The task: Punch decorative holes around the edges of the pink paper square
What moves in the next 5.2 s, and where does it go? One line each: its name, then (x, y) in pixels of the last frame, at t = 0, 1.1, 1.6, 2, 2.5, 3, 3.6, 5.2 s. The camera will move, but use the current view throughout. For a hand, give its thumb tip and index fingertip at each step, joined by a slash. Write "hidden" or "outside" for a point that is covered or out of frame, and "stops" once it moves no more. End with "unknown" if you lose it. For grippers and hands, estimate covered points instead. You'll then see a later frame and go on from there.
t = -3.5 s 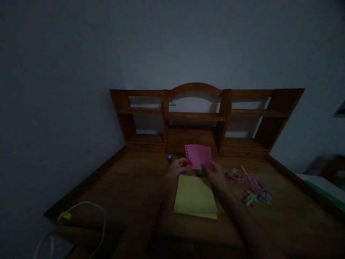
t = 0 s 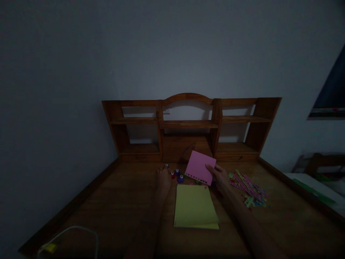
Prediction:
pink paper square: (201, 168) (204, 161) (203, 162) (204, 162) (204, 162) (210, 159) (218, 157) (219, 156)
right hand: (208, 166)/(207, 165) (211, 164)/(210, 162) (210, 165)/(209, 162) (210, 165)/(209, 162) (211, 164)/(209, 162) (216, 162)/(215, 159) (224, 160)/(221, 159) (224, 160)/(222, 161)

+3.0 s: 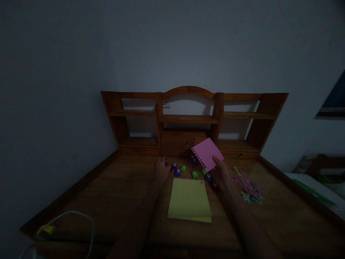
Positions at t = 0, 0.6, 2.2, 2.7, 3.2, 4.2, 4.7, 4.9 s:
pink paper square: (208, 154) (216, 152) (217, 151) (217, 151) (218, 150) (214, 151) (211, 150) (211, 150)
purple craft punch: (195, 160) (195, 160) (195, 161) (194, 161) (182, 158) (180, 163) (176, 166) (173, 163)
left hand: (167, 163)/(168, 159) (167, 162)/(168, 160) (191, 163)/(196, 158) (194, 165)/(195, 161) (184, 161)/(184, 157) (185, 165)/(183, 157) (181, 166)/(182, 164) (175, 158)/(180, 160)
right hand: (213, 157)/(213, 155) (221, 156)/(219, 154) (221, 155)/(220, 157) unknown

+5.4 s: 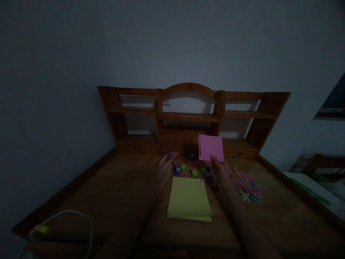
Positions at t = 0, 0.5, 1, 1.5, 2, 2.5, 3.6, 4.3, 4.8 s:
pink paper square: (211, 148) (205, 149) (199, 153) (196, 154) (196, 155) (195, 155) (195, 156) (199, 154) (201, 154)
purple craft punch: (170, 156) (183, 164) (184, 166) (185, 167) stops
left hand: (174, 155)/(176, 154) (187, 168)/(185, 163) (189, 171)/(187, 164) (190, 173)/(189, 166) stops
right hand: (211, 156)/(211, 159) (207, 159)/(206, 163) (201, 161)/(202, 161) (199, 163)/(200, 161) (199, 163)/(199, 162) (198, 164)/(199, 163) (197, 165)/(197, 165) (199, 163)/(199, 168) (201, 162)/(201, 169)

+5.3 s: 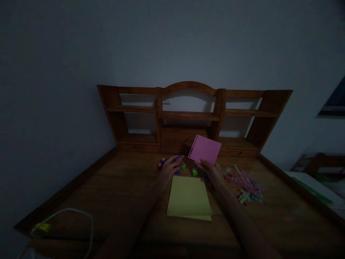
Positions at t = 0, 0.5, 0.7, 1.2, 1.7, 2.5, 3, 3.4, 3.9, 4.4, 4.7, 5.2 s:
pink paper square: (205, 150) (199, 154) (200, 157) (196, 159) (199, 156) (198, 157) (198, 156) (198, 157) (196, 158) (195, 159) (195, 159) (193, 160)
left hand: (180, 159)/(181, 157) (186, 165)/(187, 161) (186, 165)/(186, 162) (182, 160)/(180, 157) (181, 159)/(183, 156) (183, 163)/(183, 157) (184, 162)/(185, 158) (184, 162)/(184, 159) (184, 162)/(183, 158) (183, 162)/(183, 157) (182, 161)/(182, 158) (181, 159)/(181, 158)
right hand: (202, 160)/(200, 160) (196, 165)/(194, 161) (195, 166)/(194, 162) (198, 164)/(199, 161) (201, 162)/(202, 160) (200, 161)/(201, 163) (200, 161)/(202, 162) (200, 161)/(201, 163) (198, 163)/(199, 163) (197, 164)/(197, 165) (196, 165)/(197, 168) (194, 167)/(194, 168)

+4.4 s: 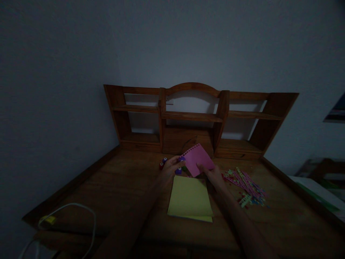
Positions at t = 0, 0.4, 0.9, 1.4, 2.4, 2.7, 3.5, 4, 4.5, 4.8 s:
purple craft punch: (181, 159) (181, 159) (178, 159) (178, 158) (170, 157) (171, 157) (180, 158) stops
left hand: (185, 162)/(185, 158) (184, 162)/(185, 158) (183, 160)/(183, 159) (183, 159)/(183, 159) (168, 152)/(173, 160) (171, 152)/(174, 158) (183, 161)/(183, 156) stops

